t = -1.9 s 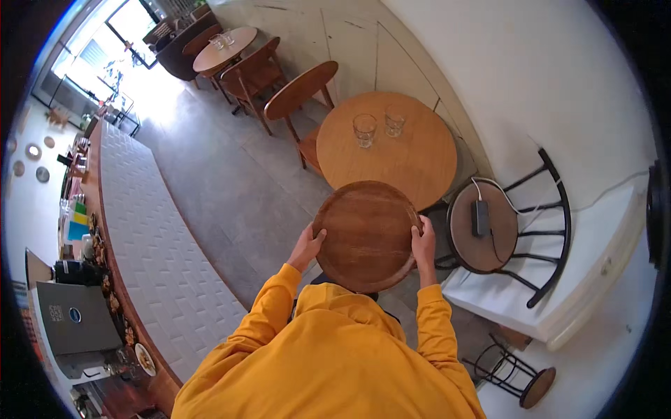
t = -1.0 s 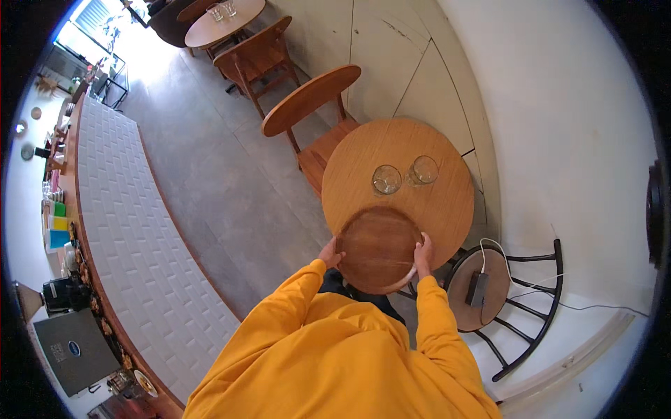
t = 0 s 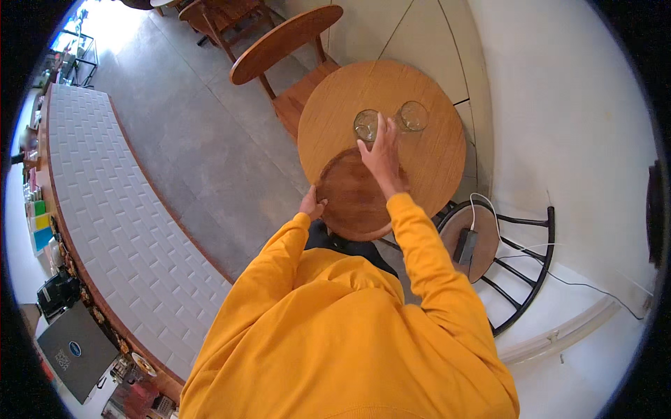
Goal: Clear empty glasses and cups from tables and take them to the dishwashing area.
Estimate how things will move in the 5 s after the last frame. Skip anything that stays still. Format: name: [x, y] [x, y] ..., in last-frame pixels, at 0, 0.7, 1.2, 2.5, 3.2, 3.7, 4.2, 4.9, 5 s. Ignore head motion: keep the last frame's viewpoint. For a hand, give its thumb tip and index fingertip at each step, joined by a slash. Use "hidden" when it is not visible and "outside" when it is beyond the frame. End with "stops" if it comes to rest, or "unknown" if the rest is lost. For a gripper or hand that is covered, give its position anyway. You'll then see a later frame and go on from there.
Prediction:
faceted drinking glass: [367, 127] [358, 183] [361, 196] [360, 202] [360, 202] [360, 202] [360, 202] [351, 206] [354, 210]
faceted drinking glass: [411, 116] [411, 116] [411, 116] [411, 117] [393, 201] [392, 202] [394, 207] [386, 219] [389, 225]
right hand: [362, 138]/[384, 115] [353, 195]/[373, 163] [355, 209]/[373, 179] [404, 128]/[427, 103] [390, 215]/[408, 185] [386, 216]/[403, 185] [416, 198]/[425, 193] [404, 207]/[408, 207] [412, 215]/[415, 214]

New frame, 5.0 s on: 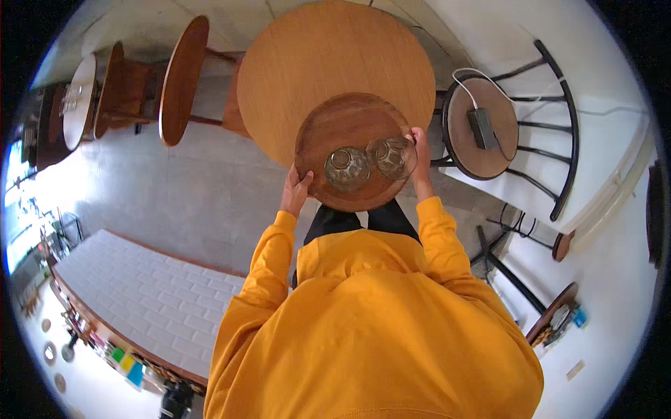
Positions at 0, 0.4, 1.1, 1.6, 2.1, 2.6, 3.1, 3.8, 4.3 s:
round wooden tray: [353, 152] [395, 170] [464, 285] [470, 331] [471, 352] [451, 376] [435, 395] [426, 408] [424, 405]
faceted drinking glass: [347, 169] [387, 182] [469, 290] [483, 333] [483, 356] [462, 380] [443, 398] [434, 411] [431, 408]
faceted drinking glass: [392, 157] [438, 194] [466, 306] [459, 352] [456, 369] [438, 386] [424, 403] [419, 413] [416, 409]
left hand: [311, 169]/[307, 155] [338, 157]/[336, 144] [457, 251]/[457, 239] [497, 314]/[493, 304] [498, 343]/[494, 337] [472, 371]/[469, 366] [452, 393]/[450, 387] [440, 406]/[440, 401] [438, 402]/[437, 398]
right hand: [407, 133]/[410, 129] [453, 181]/[460, 177] [476, 313]/[479, 310] [450, 355]/[449, 354] [441, 371]/[439, 371] [425, 389]/[422, 388] [413, 404]/[410, 403] [409, 415]/[408, 414] [408, 410]/[407, 410]

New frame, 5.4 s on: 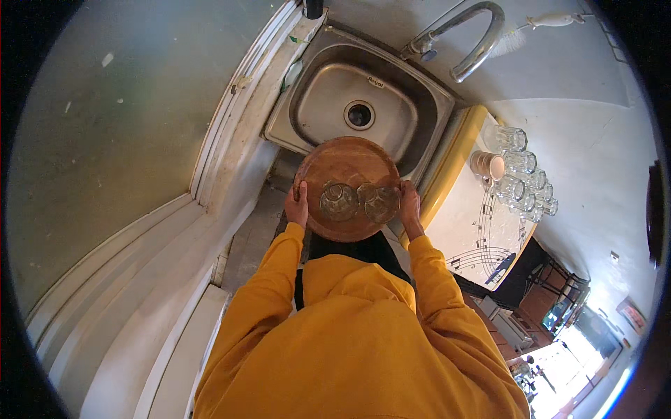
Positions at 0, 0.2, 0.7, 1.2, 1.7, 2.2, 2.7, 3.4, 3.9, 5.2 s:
round wooden tray: [348, 189] [349, 188] [348, 189] [348, 189] [348, 191] [347, 191] [351, 190] [346, 191] [341, 192] [398, 196]
faceted drinking glass: [339, 200] [339, 200] [341, 200] [340, 200] [338, 205] [340, 208] [343, 207] [365, 126] [384, 94] [386, 90]
faceted drinking glass: [379, 202] [378, 201] [380, 203] [396, 179] [411, 108] [403, 108] stops
left hand: [302, 181]/[300, 182] [305, 181]/[299, 185] [307, 181]/[304, 183] [306, 181]/[300, 180] [304, 183]/[298, 186] [303, 186]/[293, 190] [310, 183]/[306, 184] [303, 186]/[300, 185] [293, 189]/[289, 189] [360, 152]/[354, 149]
right hand: [396, 189]/[398, 184] [395, 190]/[397, 186] [399, 194]/[408, 175] [395, 201]/[413, 160] [407, 120]/[421, 92] [409, 121]/[419, 90] [386, 127]/[400, 104] [371, 145]/[381, 105] [385, 107]/[389, 75] [466, 227]/[443, 212]

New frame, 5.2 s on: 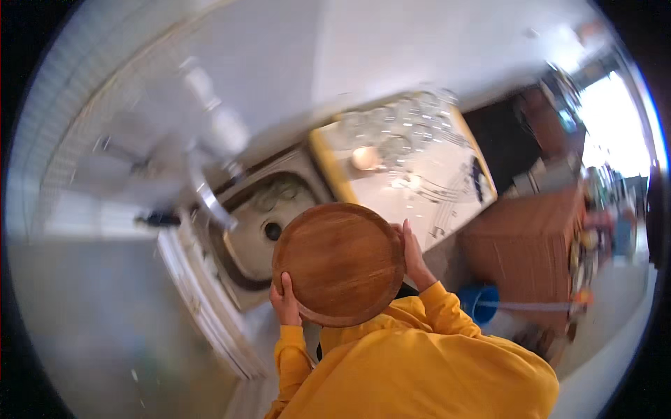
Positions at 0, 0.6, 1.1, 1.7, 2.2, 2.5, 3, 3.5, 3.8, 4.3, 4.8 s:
round wooden tray: [339, 264] [435, 275] [495, 327] [505, 372] [509, 387] [518, 390] [527, 381] [552, 360] [559, 352] [572, 334] [582, 312]
left hand: [287, 272]/[287, 267] [408, 256]/[397, 247] [498, 304]/[491, 295] [521, 355]/[519, 350] [526, 372]/[521, 369] [535, 374]/[530, 369] [540, 367]/[536, 364] [561, 352]/[559, 349] [566, 344]/[565, 341] [576, 324]/[574, 321] [587, 306]/[585, 304]
right hand: [405, 221]/[383, 228] [450, 316]/[438, 315] [502, 349]/[499, 343] [491, 397]/[485, 395] [494, 408]/[488, 408] [506, 410]/[499, 409] [519, 399]/[512, 400] [545, 377]/[540, 377] [553, 368]/[550, 367] [569, 347]/[566, 347] [579, 326]/[576, 326]

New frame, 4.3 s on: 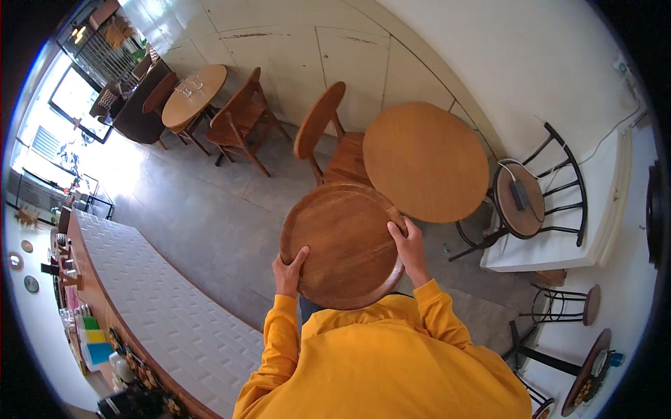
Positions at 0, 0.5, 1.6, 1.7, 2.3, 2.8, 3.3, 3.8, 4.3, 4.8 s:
round wooden tray: [344, 245] [251, 197] [202, 123] [203, 124] [206, 132] [205, 130] [209, 133] [205, 130] [211, 119] [215, 120]
clear drinking glass: [196, 83] [196, 83] [196, 83] [196, 83] [196, 83] [196, 83] [200, 81] [201, 77] [194, 102] [194, 104]
left hand: [306, 247]/[301, 244] [222, 188]/[226, 188] [184, 123]/[189, 126] [186, 124]/[190, 128] [192, 126]/[196, 134] [194, 124]/[198, 130] [196, 130]/[197, 138] [190, 126]/[195, 133] [195, 119]/[200, 123] [199, 121]/[202, 128]
right hand: [391, 222]/[391, 221] [294, 186]/[302, 189] [225, 106]/[233, 110] [225, 105]/[232, 108] [213, 98]/[220, 84] [210, 94]/[215, 75] [206, 93]/[209, 77] [201, 88]/[213, 73] [192, 113]/[203, 97] [191, 114]/[201, 97]

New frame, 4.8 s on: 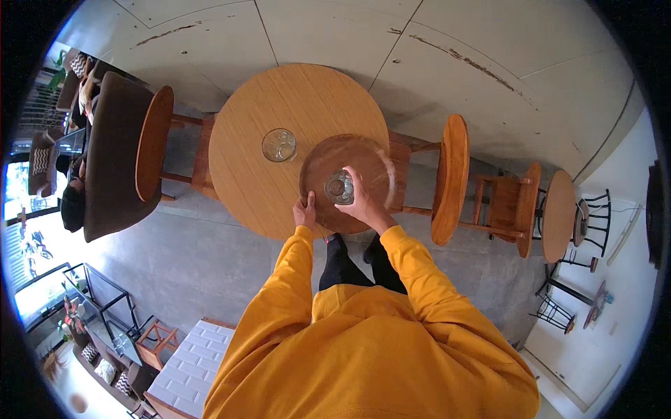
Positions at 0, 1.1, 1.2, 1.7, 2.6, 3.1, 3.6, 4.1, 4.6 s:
round wooden tray: [347, 183] [350, 185] [348, 184] [344, 184] [341, 187] [369, 206] [454, 252] [503, 298] [531, 312]
clear drinking glass: [340, 188] [342, 189] [342, 189] [342, 189] [334, 192] [358, 213] [450, 252] [512, 292] [540, 307]
greenish drinking glass: [279, 146] [371, 134] [377, 150] [368, 169] [367, 172] [402, 206] [475, 268] [512, 313] [533, 331]
left hand: [312, 190]/[313, 195] [315, 193]/[309, 203] [312, 194]/[307, 205] [312, 193]/[305, 204] [308, 194]/[305, 196] [326, 199]/[323, 194] [433, 223]/[421, 213] [511, 268]/[504, 257] [548, 288]/[542, 278]
right hand: [337, 205]/[348, 166] [369, 150]/[376, 114] [375, 164]/[378, 128] [372, 183]/[363, 151] [386, 175]/[387, 172] [417, 214]/[422, 208] [477, 284]/[480, 279] [501, 328]/[502, 326] [517, 341]/[515, 342]

